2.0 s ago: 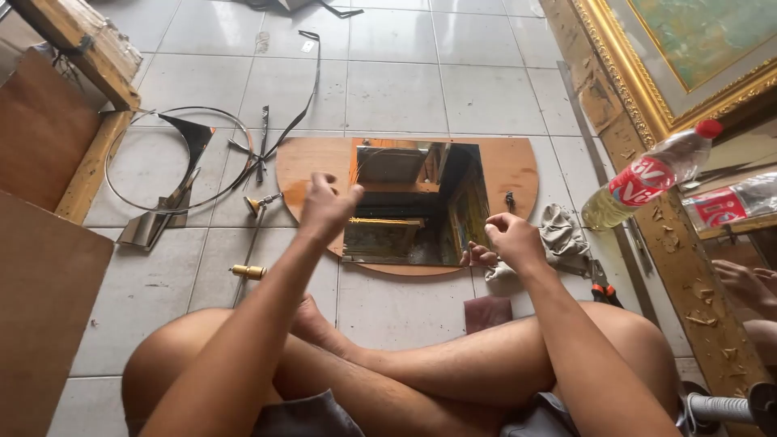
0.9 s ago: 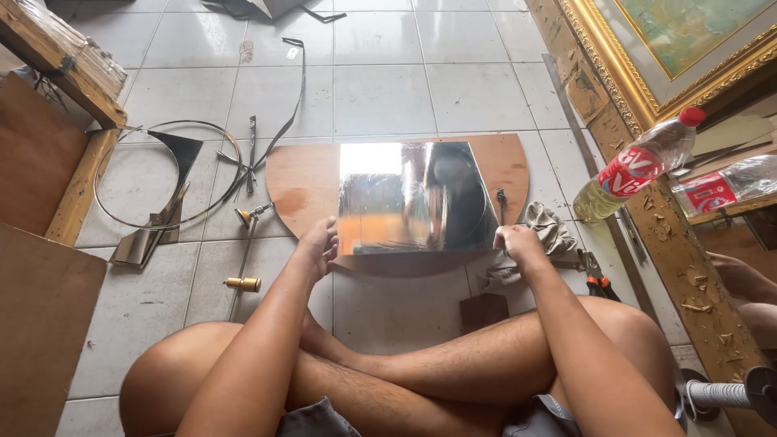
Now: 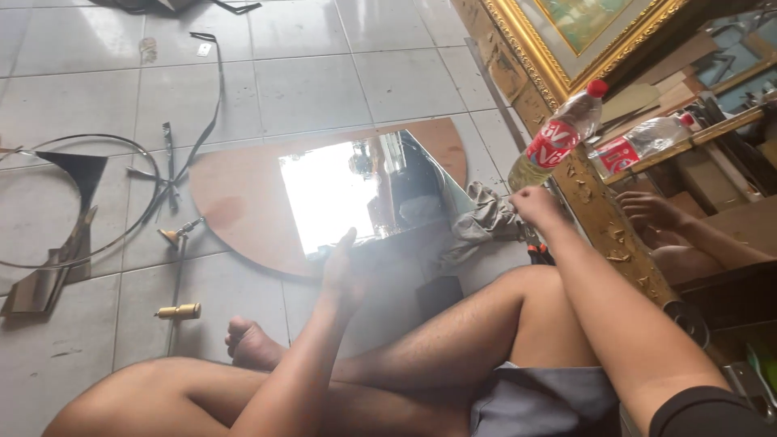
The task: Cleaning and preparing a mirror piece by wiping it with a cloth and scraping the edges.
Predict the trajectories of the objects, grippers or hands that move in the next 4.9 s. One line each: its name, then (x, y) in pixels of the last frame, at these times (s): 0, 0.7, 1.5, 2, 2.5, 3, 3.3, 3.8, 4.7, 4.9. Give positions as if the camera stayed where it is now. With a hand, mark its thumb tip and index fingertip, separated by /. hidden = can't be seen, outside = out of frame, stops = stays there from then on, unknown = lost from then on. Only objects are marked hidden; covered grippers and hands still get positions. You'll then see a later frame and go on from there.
rectangular mirror piece: (368, 197) (381, 189) (378, 181) (379, 188) (381, 188) (386, 187) (376, 193) (365, 196) (364, 184) (367, 185)
slim pen-shaped glass cutter: hidden hidden hidden hidden hidden hidden (552, 184) (500, 231) (448, 247) (456, 246)
left hand: (358, 210)/(351, 230) (373, 215)/(373, 229) (344, 205)/(365, 220) (359, 216)/(367, 228) (361, 223)/(356, 225) (377, 205)/(363, 221) (379, 219)/(368, 232) (373, 219)/(373, 231) (361, 215)/(360, 240) (363, 225)/(364, 245)
right hand: (509, 198)/(510, 202) (564, 206)/(572, 199) (461, 208)/(456, 207) (530, 231)/(532, 228) (548, 235)/(561, 228) (538, 237)/(545, 234) (533, 193)/(537, 190) (504, 234)/(515, 217) (458, 234)/(456, 242) (472, 238)/(463, 242)

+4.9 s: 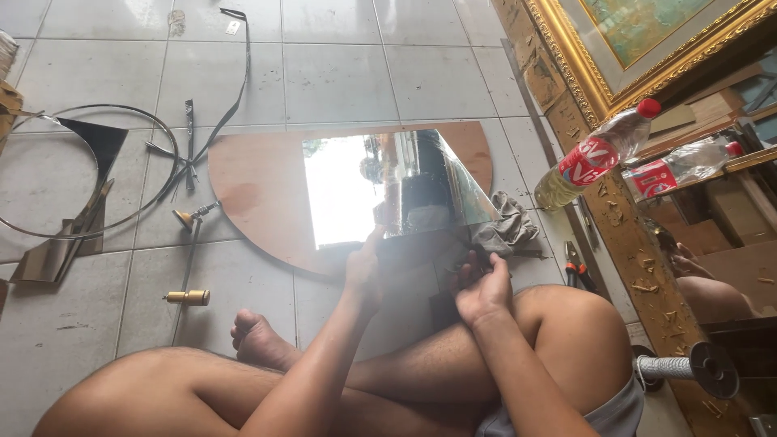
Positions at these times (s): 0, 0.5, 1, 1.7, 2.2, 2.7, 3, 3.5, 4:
left hand: (382, 229)/(379, 248) (389, 229)/(373, 249) (390, 225)/(370, 249) (382, 236)/(370, 254) (383, 233)/(373, 251) (382, 232)/(371, 250) (384, 231)/(384, 246) (397, 227)/(403, 242) (386, 236)/(390, 248)
right hand: (492, 252)/(482, 255) (490, 256)/(479, 260) (492, 258)/(477, 253) (491, 265)/(477, 259) stops

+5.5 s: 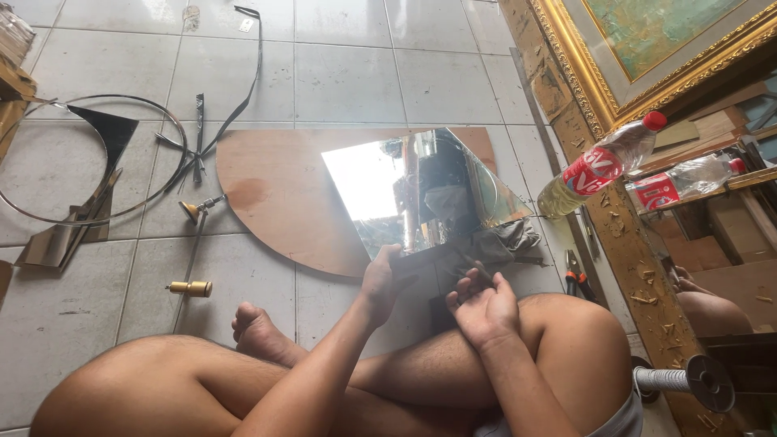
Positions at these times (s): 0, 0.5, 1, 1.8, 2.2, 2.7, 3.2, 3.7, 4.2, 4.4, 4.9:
rectangular mirror piece: (420, 192) (420, 192) (421, 191) (420, 191) (420, 191) (420, 191) (421, 192) (421, 192) (431, 199) (432, 198) (377, 195)
slim pen-shaped glass cutter: (476, 267) (476, 267) (481, 265) (484, 266) (488, 265) (492, 265) (474, 267) (460, 274) (460, 274) (462, 272) (441, 258)
left hand: (404, 241)/(412, 253) (404, 240)/(409, 253) (402, 240)/(406, 252) (400, 241)/(406, 254) (402, 241)/(408, 253) (401, 239)/(408, 252) (400, 237)/(405, 249) (401, 237)/(409, 251) (363, 225)/(383, 239) (375, 262)/(381, 229) (378, 250)/(354, 245)
right hand: (497, 275)/(479, 268) (496, 274)/(477, 266) (503, 275)/(485, 265) (507, 278)/(489, 268) (510, 277)/(491, 266) (514, 278)/(496, 265) (498, 270)/(478, 264) (468, 249)/(461, 254) (463, 239)/(470, 245) (454, 250)/(467, 252) (441, 224)/(446, 214)

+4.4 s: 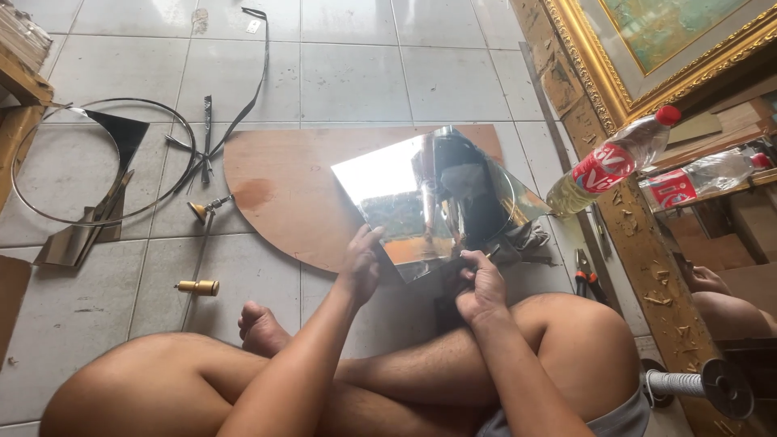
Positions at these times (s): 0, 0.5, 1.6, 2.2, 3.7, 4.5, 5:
rectangular mirror piece: (435, 198) (379, 195) (384, 192) (387, 191) stops
slim pen-shaped glass cutter: (465, 273) (444, 259) (496, 261) (486, 258) (487, 265) (480, 267) (480, 269)
left hand: (378, 263)/(384, 230) (380, 251)/(358, 246) (397, 233)/(373, 247) (397, 234)/(371, 250) (400, 234)/(373, 248) (401, 233)/(374, 248) (407, 224)/(388, 244)
right hand: (457, 250)/(470, 252) (443, 225)/(448, 214) (533, 236)/(521, 248) (517, 253)/(499, 246) (506, 253)/(491, 250) (497, 249)/(482, 254) (494, 249)/(481, 254)

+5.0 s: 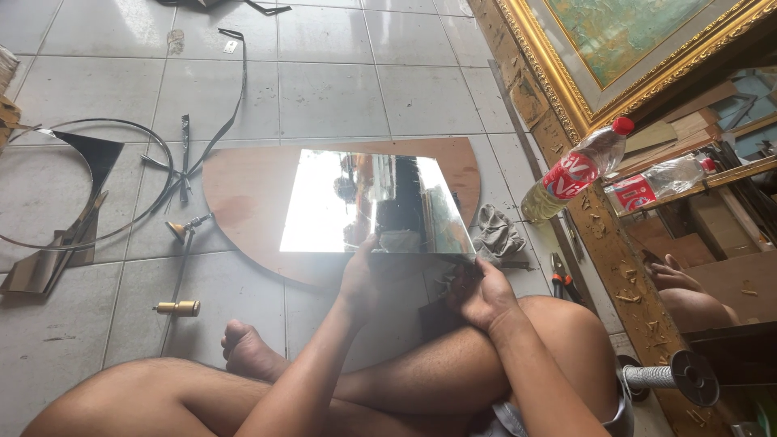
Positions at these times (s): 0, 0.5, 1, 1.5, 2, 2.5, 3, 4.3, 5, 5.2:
rectangular mirror piece: (374, 204) (391, 201) (393, 202) (393, 203) (393, 203) (399, 200) (402, 200) stops
left hand: (389, 234)/(371, 255) (380, 235)/(380, 250) (382, 245)/(390, 258) (383, 245)/(393, 258) (377, 239)/(378, 251) (385, 232)/(386, 246) (388, 233)/(392, 247) (386, 245)/(396, 259) stops
right hand: (474, 255)/(462, 260) (478, 278)/(463, 277) (486, 283)/(473, 282) (489, 284)/(474, 280) (494, 283)/(478, 272) (479, 280)/(462, 275) (478, 279)/(460, 273) (496, 284)/(479, 275) stops

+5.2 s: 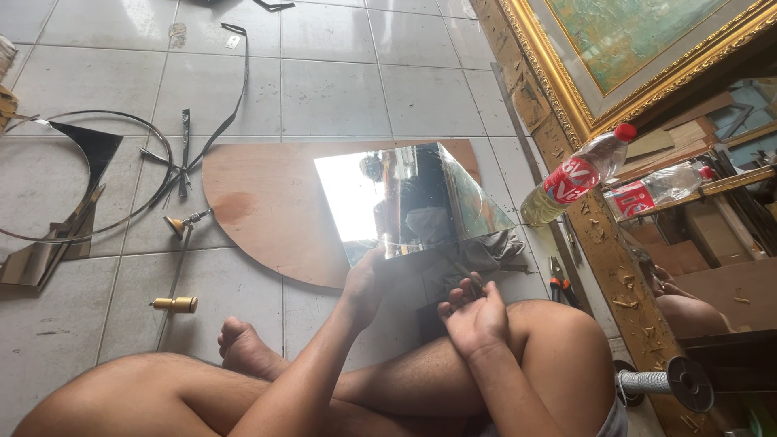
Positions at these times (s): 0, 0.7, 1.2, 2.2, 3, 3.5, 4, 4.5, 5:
rectangular mirror piece: (409, 200) (411, 201) (411, 202) (411, 201) (409, 204) (410, 203) (410, 203) (412, 203) (430, 210)
slim pen-shaped glass cutter: (470, 278) (450, 280) (453, 276) (452, 278) (433, 274) (427, 276) (424, 282) (417, 300) (449, 294)
left hand: (393, 241)/(402, 256) (400, 243)/(397, 258) (401, 241)/(395, 255) (397, 244)/(386, 256) (395, 247)/(389, 258) (395, 249)/(389, 259) (395, 249)/(388, 259) (399, 264)/(396, 267) (351, 231)/(355, 231)
right hand: (491, 285)/(474, 276) (467, 277)/(457, 280) (474, 275)/(462, 278) (474, 275)/(459, 275) (452, 261)/(434, 266) (439, 260)/(410, 262) (435, 252)/(407, 258) (453, 239)/(432, 250) (438, 257)/(445, 267)

